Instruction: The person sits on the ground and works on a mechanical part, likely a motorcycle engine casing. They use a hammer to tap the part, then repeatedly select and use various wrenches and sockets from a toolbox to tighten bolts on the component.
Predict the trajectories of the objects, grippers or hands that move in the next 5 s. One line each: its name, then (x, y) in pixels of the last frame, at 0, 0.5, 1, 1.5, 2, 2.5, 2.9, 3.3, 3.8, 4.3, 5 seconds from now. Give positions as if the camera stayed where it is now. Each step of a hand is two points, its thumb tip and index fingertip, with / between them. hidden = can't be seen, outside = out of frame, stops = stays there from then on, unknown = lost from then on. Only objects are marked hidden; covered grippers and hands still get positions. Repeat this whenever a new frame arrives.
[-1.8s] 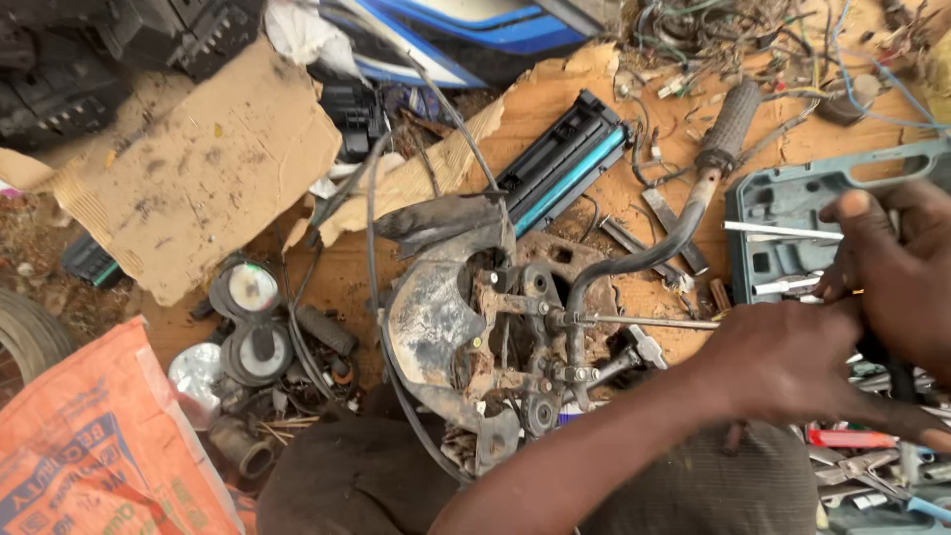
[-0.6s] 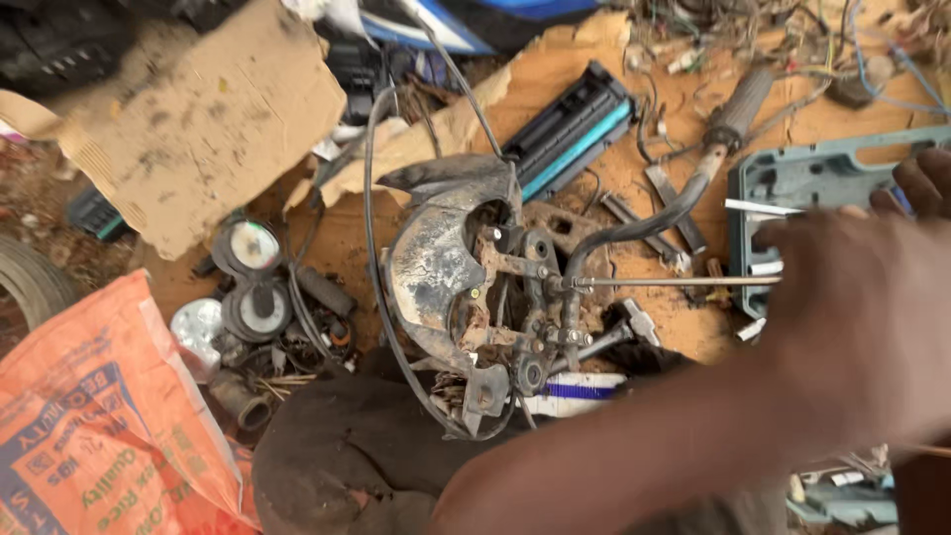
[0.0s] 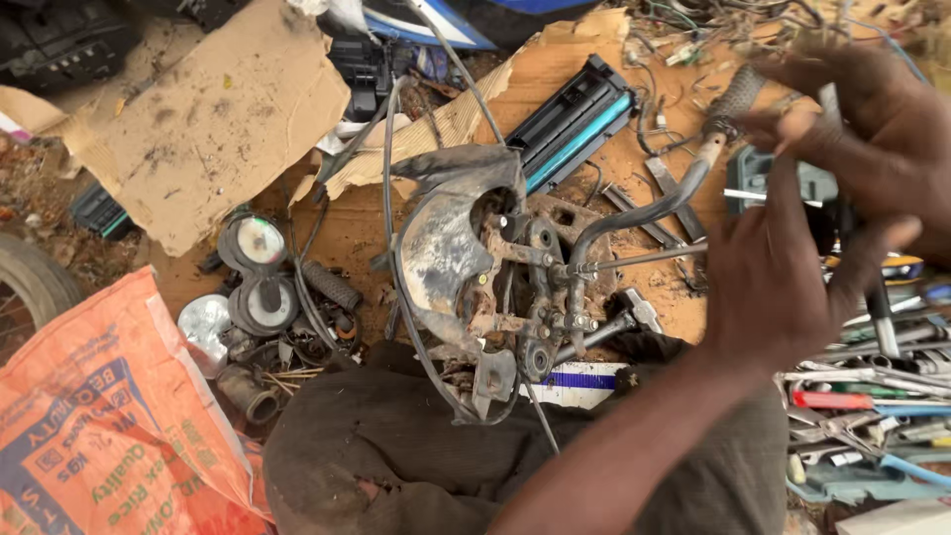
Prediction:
T-handle socket wrench: (701, 250) (763, 283) (754, 310) (744, 342) (750, 218) (756, 219) (728, 252) (752, 269) (754, 264) (722, 302) (753, 277)
left hand: (885, 252)/(794, 180) (490, 209)/(442, 158) (484, 206)/(450, 180) (474, 208)/(439, 183) (528, 214)/(537, 179) (581, 279)/(595, 252) (588, 291)/(596, 261) (585, 297)/(592, 273) (591, 299)/(598, 274) (586, 294)/(594, 272) (595, 287)/(596, 266)
right hand: (823, 117)/(802, 88) (872, 196)/(850, 207) unknown

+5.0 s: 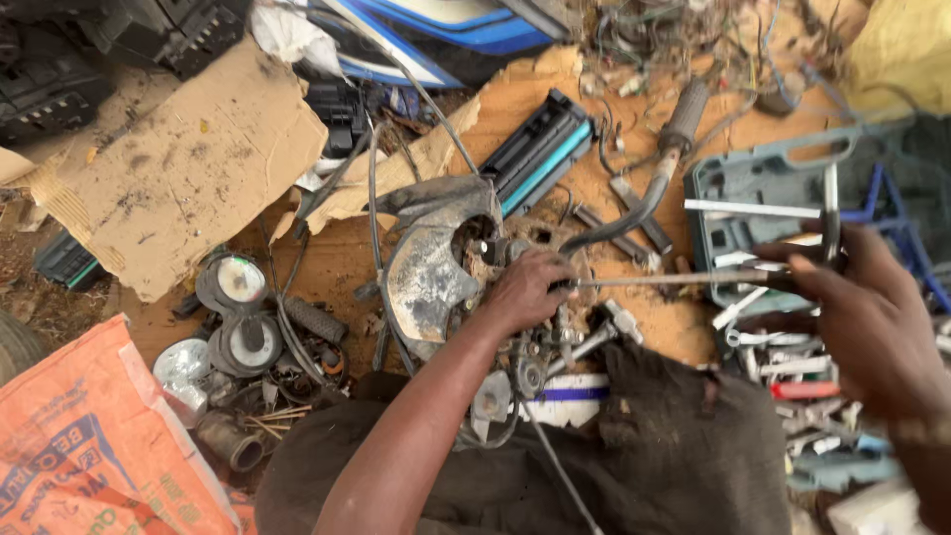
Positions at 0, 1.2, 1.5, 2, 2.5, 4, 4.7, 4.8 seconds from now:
T-handle socket wrench: (721, 278) (713, 259) (720, 263) (741, 237) (734, 265) (723, 280) (717, 259) (714, 251)
right hand: (805, 258)/(798, 233) (769, 225)/(815, 227) (789, 235)/(818, 227) (801, 196)/(820, 189) (813, 225)/(810, 231) (826, 215)/(815, 228) (764, 224)/(806, 225) (770, 209)/(813, 210)

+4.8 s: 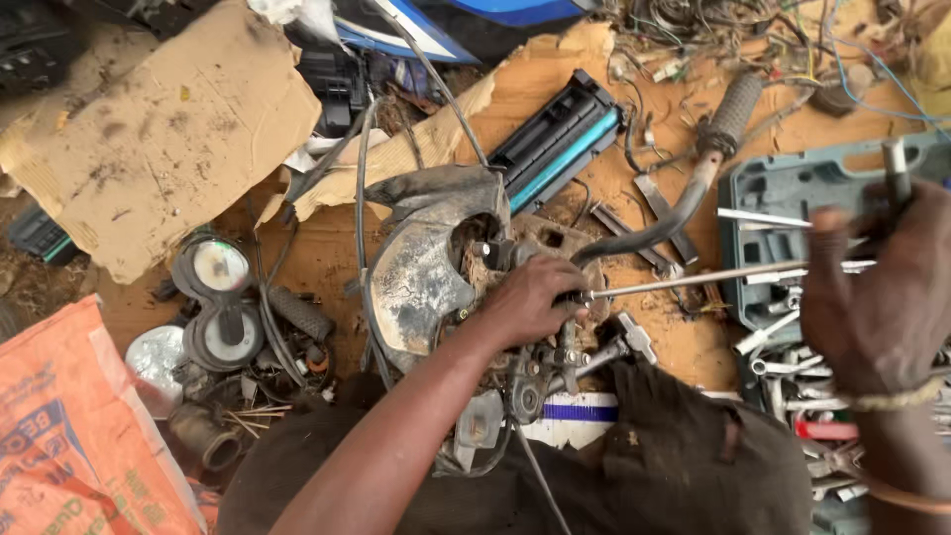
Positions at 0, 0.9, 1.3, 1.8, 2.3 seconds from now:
T-handle socket wrench: (750, 270) (756, 280) (748, 273) (777, 272) (766, 266)
left hand: (584, 319)/(587, 291) (581, 314)/(583, 289) (579, 315)/(584, 292) (609, 293)/(597, 269) (935, 200)/(892, 171)
right hand: (826, 228)/(877, 233) (813, 238)/(848, 217) (925, 242)/(877, 247) (866, 235)/(861, 176) (806, 255)/(815, 244)

